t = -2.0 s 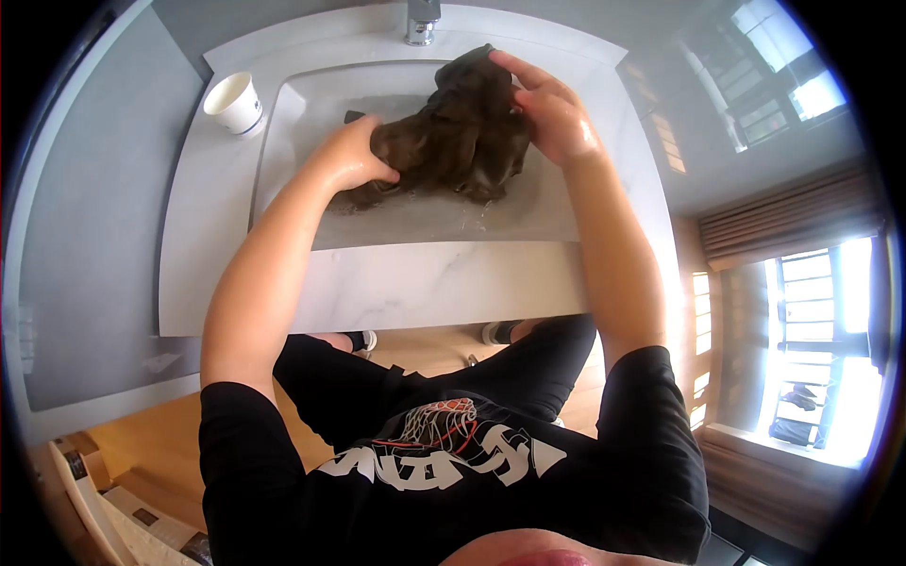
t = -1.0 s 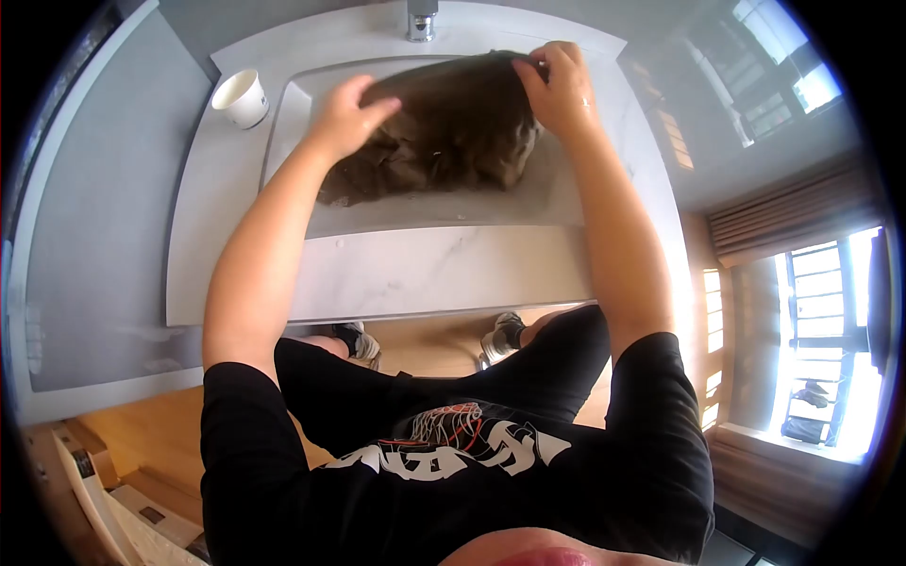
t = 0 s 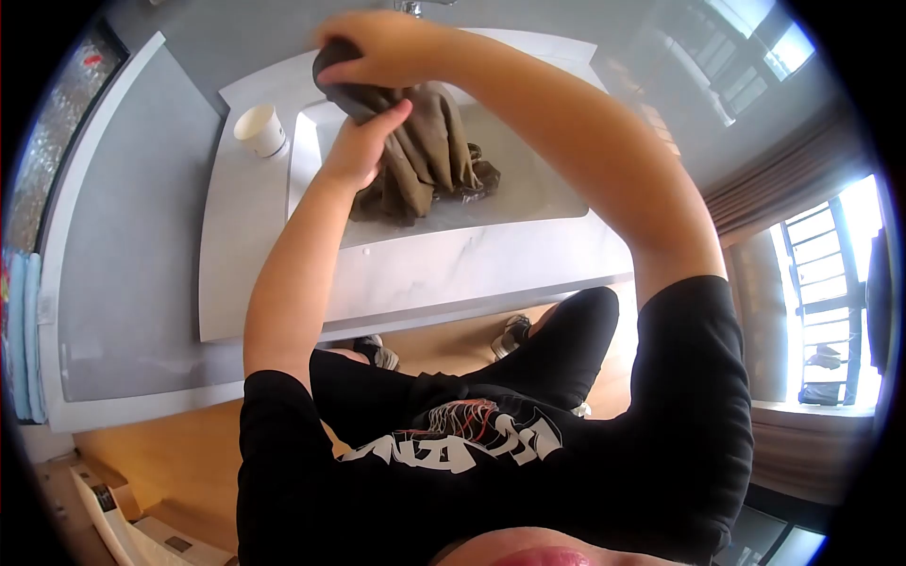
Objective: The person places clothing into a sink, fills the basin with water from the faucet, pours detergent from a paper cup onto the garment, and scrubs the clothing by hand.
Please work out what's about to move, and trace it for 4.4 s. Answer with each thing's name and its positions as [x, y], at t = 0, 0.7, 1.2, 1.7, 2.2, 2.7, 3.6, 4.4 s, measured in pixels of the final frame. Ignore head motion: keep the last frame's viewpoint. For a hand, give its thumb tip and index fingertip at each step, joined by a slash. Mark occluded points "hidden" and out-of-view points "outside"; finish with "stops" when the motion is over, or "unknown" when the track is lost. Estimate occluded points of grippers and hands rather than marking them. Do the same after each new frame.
brown garment: [418, 141] [429, 136] [460, 156] [444, 166] [442, 156] [477, 41] [416, 116] [427, 156]
left hand: [405, 101]/[407, 86] [343, 96]/[357, 93] [453, 137]/[429, 120] [401, 124]/[423, 117] [399, 120]/[404, 122] outside outside [366, 104]/[366, 100]
right hand: [333, 64]/[341, 38] [508, 90]/[491, 98] [478, 123]/[467, 110] [474, 135]/[475, 145] [504, 107]/[498, 98] outside [452, 120]/[455, 117] [482, 111]/[503, 82]

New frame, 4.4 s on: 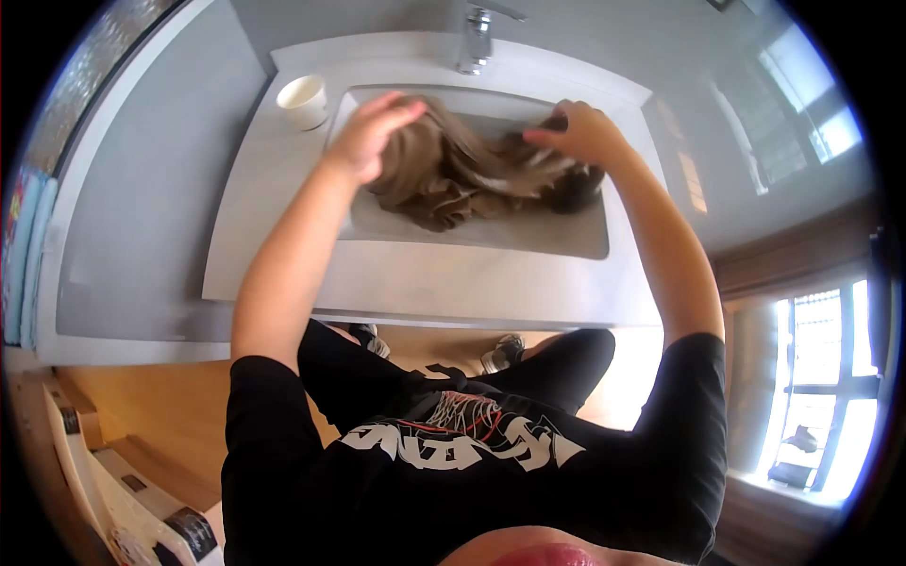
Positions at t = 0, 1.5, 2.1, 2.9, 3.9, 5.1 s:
brown garment: [464, 167] [398, 164] [406, 151] [437, 141] [403, 166] [408, 165]
white paper cup: [304, 103] [304, 103] [333, 34] [561, 92] [441, 102] [443, 63]
left hand: [417, 103]/[417, 98] [370, 146]/[382, 128] [380, 147]/[384, 100] [402, 84]/[426, 72] [340, 116]/[398, 104] [348, 117]/[408, 110]
right hand: [528, 135]/[554, 109] [320, 118]/[324, 79] [327, 35]/[338, 11] [562, 93]/[568, 61] [448, 123]/[435, 67] [430, 79]/[447, 37]

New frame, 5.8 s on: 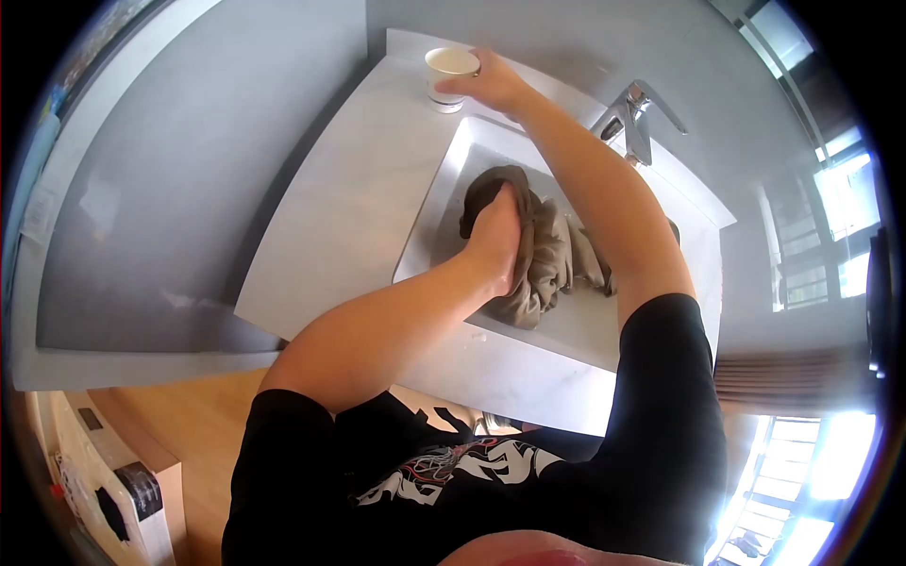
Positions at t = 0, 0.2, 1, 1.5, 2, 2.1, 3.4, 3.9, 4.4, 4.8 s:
brown garment: [542, 252] [540, 245] [533, 272] [558, 263] [565, 256] [554, 260] [579, 262] [579, 273] [587, 266] [584, 251]
left hand: [506, 176]/[537, 190] [508, 174]/[558, 198] [523, 242]/[514, 240] [554, 194]/[564, 205] [578, 183]/[581, 203] [576, 202]/[565, 208] [597, 204]/[601, 218] [597, 202]/[601, 217] [580, 268]/[591, 232] [587, 195]/[596, 216]
right hand: [435, 85]/[461, 56] [500, 94]/[515, 71] [576, 252]/[584, 226] [586, 228]/[582, 239] [596, 224]/[591, 222] [589, 234]/[595, 221] [618, 202]/[612, 219] [601, 220]/[603, 237] [630, 230]/[625, 221] [578, 264]/[589, 258]

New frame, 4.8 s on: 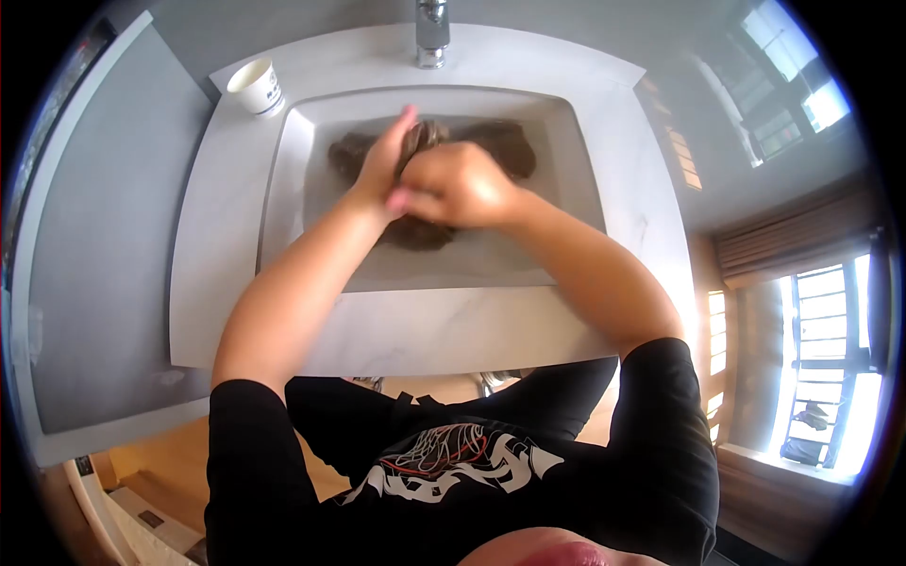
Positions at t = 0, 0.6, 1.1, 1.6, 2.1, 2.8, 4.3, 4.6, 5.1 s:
brown garment: [425, 170] [437, 180] [432, 176] [427, 194] [428, 188] [426, 159] [423, 188] [427, 193] [427, 177]
left hand: [406, 113]/[428, 127] [408, 109]/[419, 115] [421, 112]/[435, 123] [415, 107]/[429, 124] [414, 109]/[427, 126] [379, 111]/[376, 92] [390, 177]/[402, 166] [397, 123]/[415, 132] [399, 106]/[402, 115]
right hand: [415, 185]/[428, 173] [438, 117]/[453, 123] [442, 97]/[457, 109] [414, 122]/[432, 132] [416, 122]/[436, 135] [453, 119]/[456, 110] [444, 176]/[447, 166] [401, 146]/[420, 139] [437, 101]/[455, 114]

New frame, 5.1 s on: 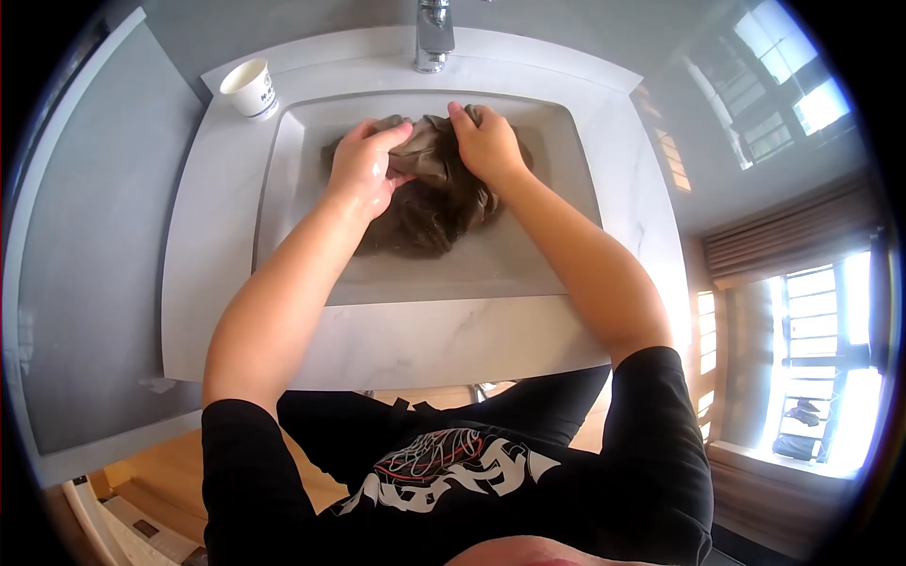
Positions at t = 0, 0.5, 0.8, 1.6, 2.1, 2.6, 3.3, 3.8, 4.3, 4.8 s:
brown garment: [429, 187] [424, 205] [422, 199] [434, 186] [389, 186] [380, 188] [429, 187] stops
left hand: [402, 114]/[403, 122] [396, 114]/[417, 129] [400, 115]/[402, 121] [390, 113]/[412, 127] [411, 112]/[426, 129] [407, 107]/[417, 133] [382, 107]/[422, 120] [372, 105]/[415, 118] [376, 105]/[418, 117] [380, 103]/[418, 117]
right hand: [441, 109]/[457, 122] [403, 149]/[427, 147] [412, 157]/[423, 151] [335, 80]/[341, 64] [237, 79]/[254, 72] [244, 76]/[260, 69] [431, 122]/[431, 108] [428, 196]/[420, 165] [441, 184]/[435, 148] [442, 181]/[428, 158]

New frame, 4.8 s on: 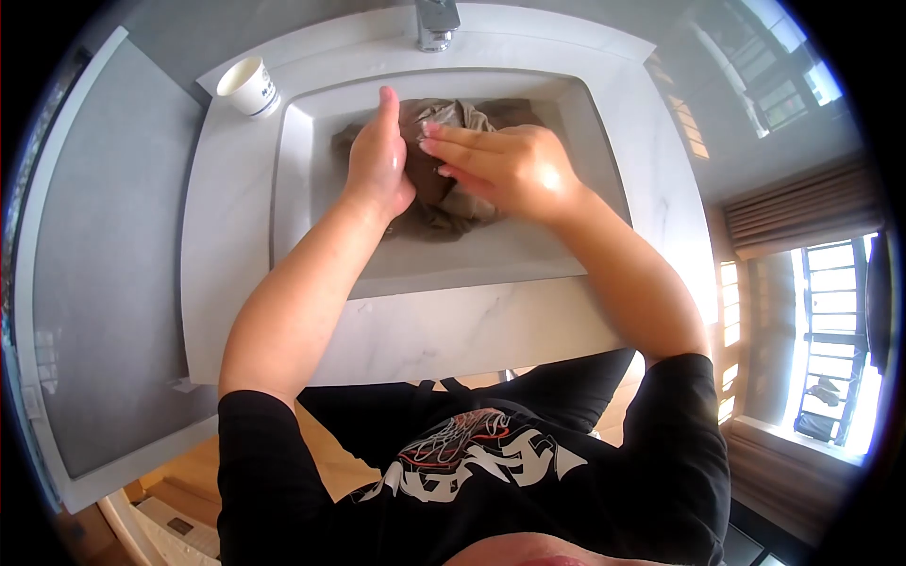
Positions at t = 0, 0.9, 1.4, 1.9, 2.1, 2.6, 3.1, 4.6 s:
left hand: [383, 88]/[425, 98] [362, 87]/[397, 97] [353, 84]/[382, 96] [376, 82]/[409, 90] [404, 101]/[420, 100] [427, 172]/[413, 155] [423, 175]/[413, 159] [426, 105]/[445, 120]
right hand: [455, 163]/[439, 140] [481, 153]/[476, 137] [534, 198]/[537, 192] [480, 126]/[488, 112] [461, 143]/[453, 129] [462, 176]/[473, 142] [463, 173]/[476, 154] [442, 130]/[460, 142]

